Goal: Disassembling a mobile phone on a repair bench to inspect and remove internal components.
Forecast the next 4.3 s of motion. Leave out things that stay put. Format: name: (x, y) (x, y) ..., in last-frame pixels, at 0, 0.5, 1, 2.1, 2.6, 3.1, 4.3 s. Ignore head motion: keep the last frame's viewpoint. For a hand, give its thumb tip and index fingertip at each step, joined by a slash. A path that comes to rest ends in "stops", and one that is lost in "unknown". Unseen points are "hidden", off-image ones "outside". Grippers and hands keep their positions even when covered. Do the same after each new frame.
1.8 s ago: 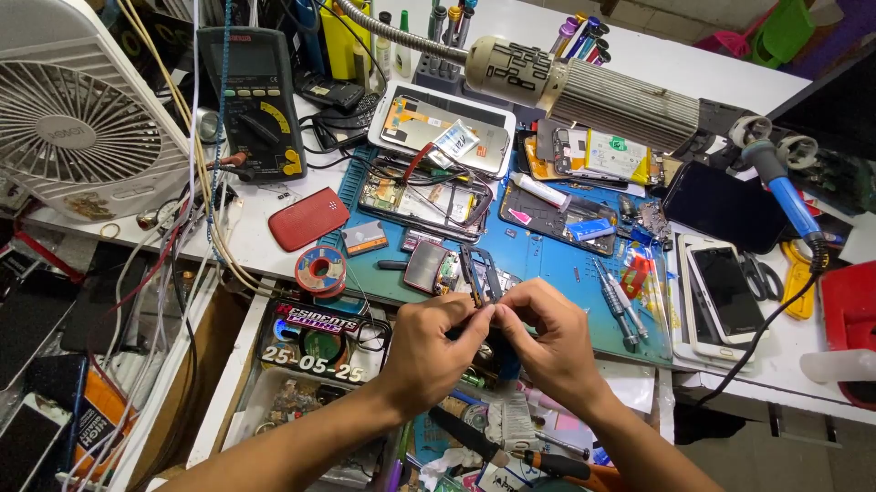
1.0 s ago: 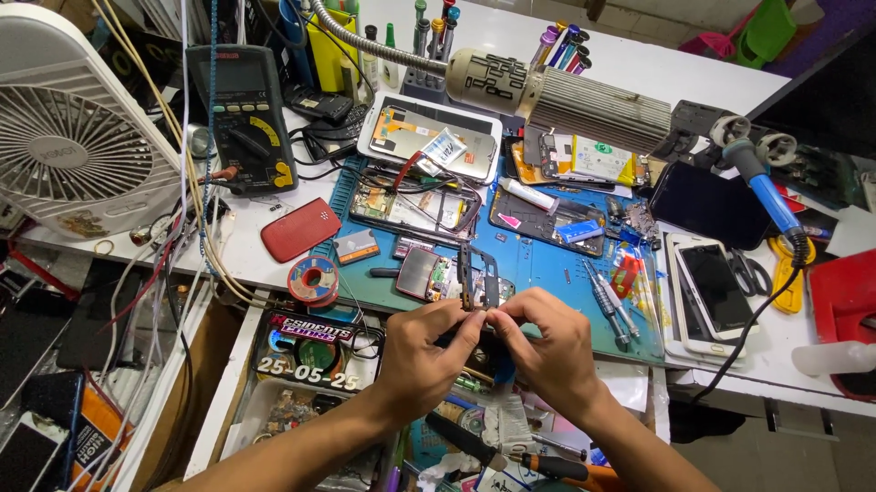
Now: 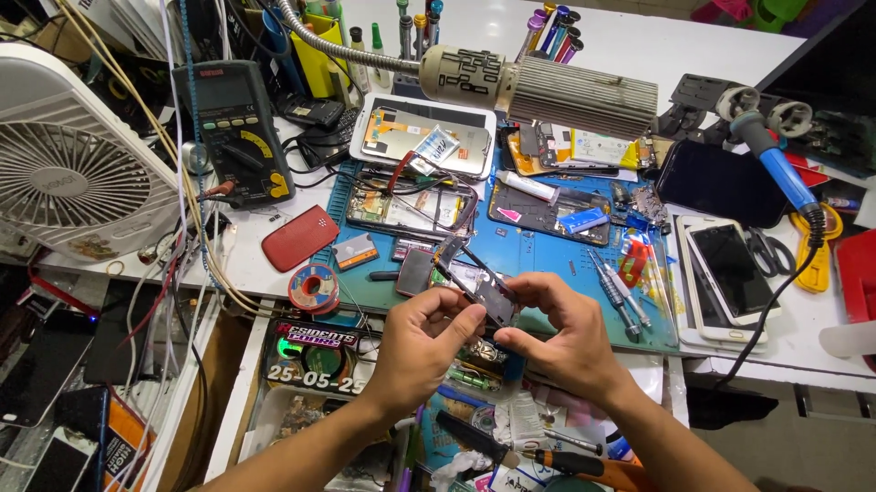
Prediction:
black plastic phone midframe: (478, 283) (482, 279) (477, 282) (499, 282) (611, 225) (727, 212) (566, 261)
left hand: (482, 310)/(484, 317) (489, 321)/(489, 324) (482, 315)/(473, 325) (461, 300)/(472, 302) unknown
right hand: (496, 339)/(505, 288) (495, 348)/(516, 279) (482, 351)/(519, 287) (539, 324)/(513, 292) (658, 290)/(629, 252) (769, 295)/(727, 248) (589, 311)/(587, 270)

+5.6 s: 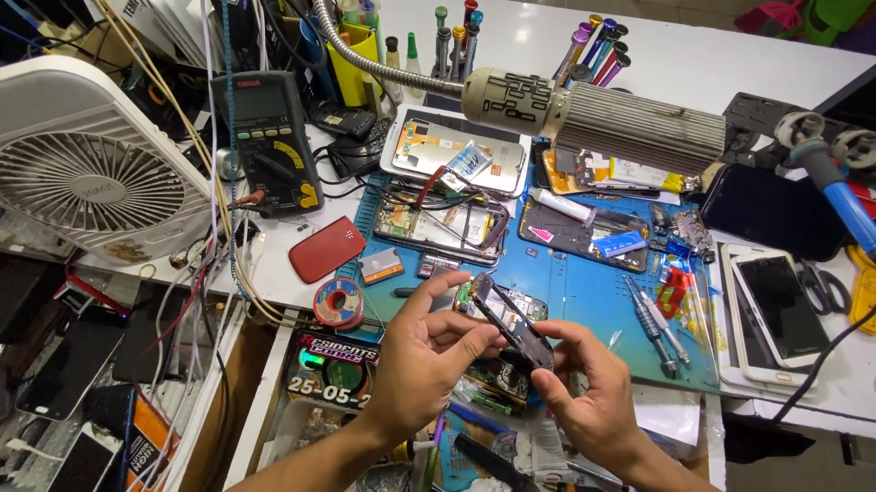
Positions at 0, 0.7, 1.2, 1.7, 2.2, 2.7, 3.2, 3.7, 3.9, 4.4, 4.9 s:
left hand: (492, 331)/(470, 274) (486, 323)/(465, 277) (487, 323)/(466, 280) (490, 322)/(466, 281) (490, 323)/(465, 282) (486, 322)/(460, 289) (489, 323)/(491, 314) (486, 323)/(489, 326) (487, 324)/(490, 336) (492, 328)/(492, 329) (490, 327)/(498, 330)

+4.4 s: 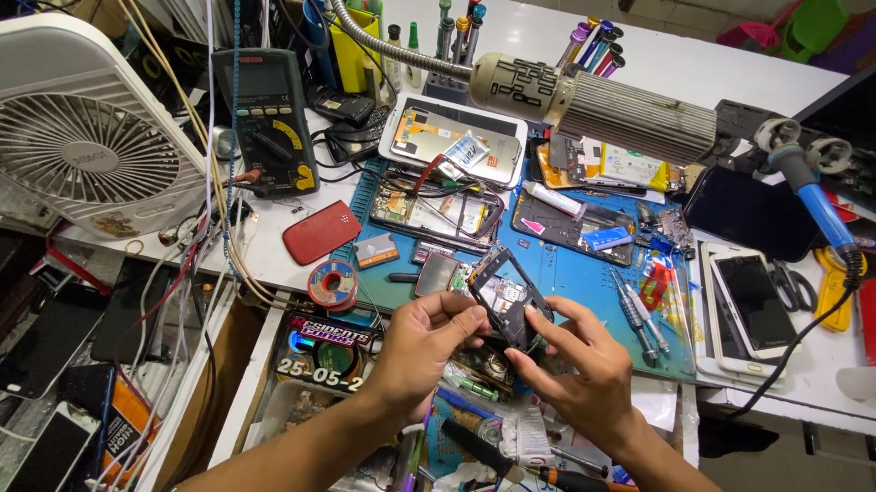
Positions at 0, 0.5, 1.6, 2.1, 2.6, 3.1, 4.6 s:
black plastic phone midframe: (509, 299) (503, 301) (494, 334) (509, 341) (521, 383) (523, 382) (474, 358)
left hand: (484, 313)/(484, 314) (483, 311)/(490, 315) (487, 328)/(496, 321) (509, 343)/(516, 341) (516, 369)/(523, 369) (517, 376)/(526, 379) (467, 371)/(480, 368)
right hand: (512, 355)/(531, 314) (513, 354)/(523, 316) (520, 374)/(502, 342) (538, 360)/(519, 335) (546, 378)/(532, 369) (553, 386)/(537, 379) outside

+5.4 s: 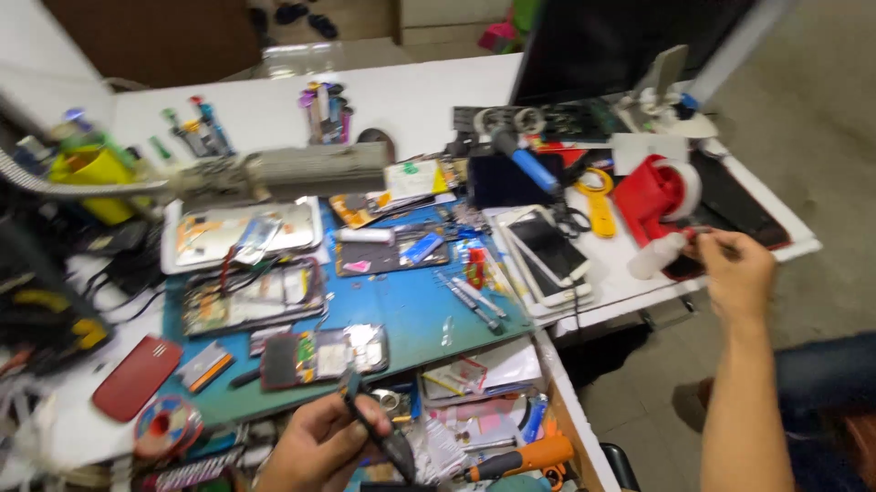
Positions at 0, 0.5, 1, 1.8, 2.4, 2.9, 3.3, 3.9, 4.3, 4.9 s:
black plastic phone midframe: (375, 424) (371, 416) (342, 386) (340, 386) (344, 390) (368, 402) (361, 401) (355, 391) (349, 389) (349, 398)
left hand: (365, 423)/(374, 416) (366, 420)/(373, 414) (359, 401)/(364, 394) (359, 406)/(362, 403) (358, 408)/(363, 411) (380, 409)/(382, 411) (369, 401)/(376, 402) (357, 401)/(358, 390) (353, 401)/(360, 387) (351, 403)/(360, 396)
right hand: (706, 235)/(704, 237) (654, 279)/(649, 283) (375, 392)/(374, 404) (371, 395)/(377, 404) (376, 396)/(384, 401) (377, 395)/(380, 392) (371, 411)/(373, 403) (370, 423)/(369, 384) (369, 427)/(354, 383) (375, 457)/(349, 366)

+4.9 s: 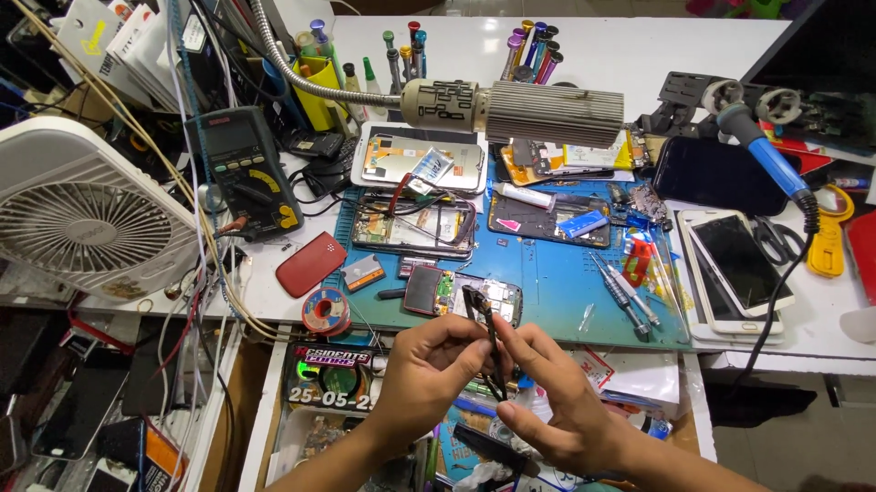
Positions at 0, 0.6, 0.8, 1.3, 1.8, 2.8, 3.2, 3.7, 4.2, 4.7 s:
black plastic phone midframe: (489, 342) (473, 316) (480, 304) (489, 306) (492, 309) (495, 318) (492, 321) (484, 304) (525, 352) (528, 298)
left hand: (490, 347)/(498, 344) (481, 338)/(488, 331) (491, 354)/(500, 322) (447, 316)/(452, 301) (467, 322)/(478, 321) (468, 322)/(481, 318) (464, 316)/(479, 318) (452, 305)/(467, 306) (488, 334)/(499, 329) (436, 325)/(440, 268)
right hand: (501, 405)/(496, 313) (494, 370)/(496, 325) (507, 343)/(502, 310) (514, 325)/(505, 306) (514, 330)/(508, 311) (526, 323)/(515, 291) (520, 327)/(518, 334) (552, 319)/(499, 306) (538, 409)/(492, 312) (516, 353)/(515, 276)

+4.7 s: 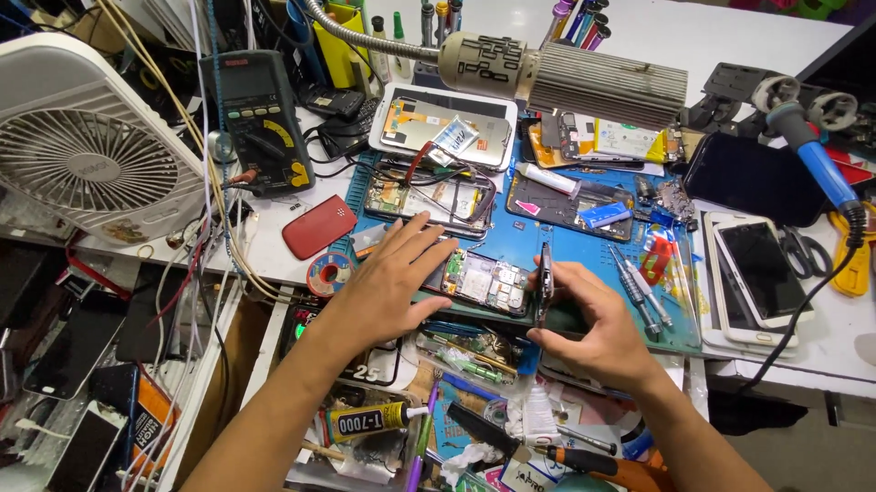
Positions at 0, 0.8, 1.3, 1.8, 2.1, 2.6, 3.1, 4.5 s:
black plastic phone midframe: (545, 287) (512, 294) (520, 310) (519, 311) (516, 312) (513, 315) (515, 318) (517, 332)
red phone body with exposed circuit board: (475, 280) (474, 294) (485, 297) (488, 301) (485, 299) (485, 304) stops
left hand: (446, 305)/(457, 248) (472, 322)/(485, 252) (502, 352)/(492, 250) (513, 361)/(499, 251) (507, 356)/(494, 251) (511, 361)/(500, 257) (514, 363)/(504, 261) (519, 367)/(510, 263)
right hand: (527, 342)/(534, 263) (517, 327)/(523, 261) (514, 350)/(522, 275) (521, 356)/(527, 277) (520, 355)/(518, 282) (518, 356)/(511, 283) (520, 358)/(511, 288) (517, 375)/(514, 310)

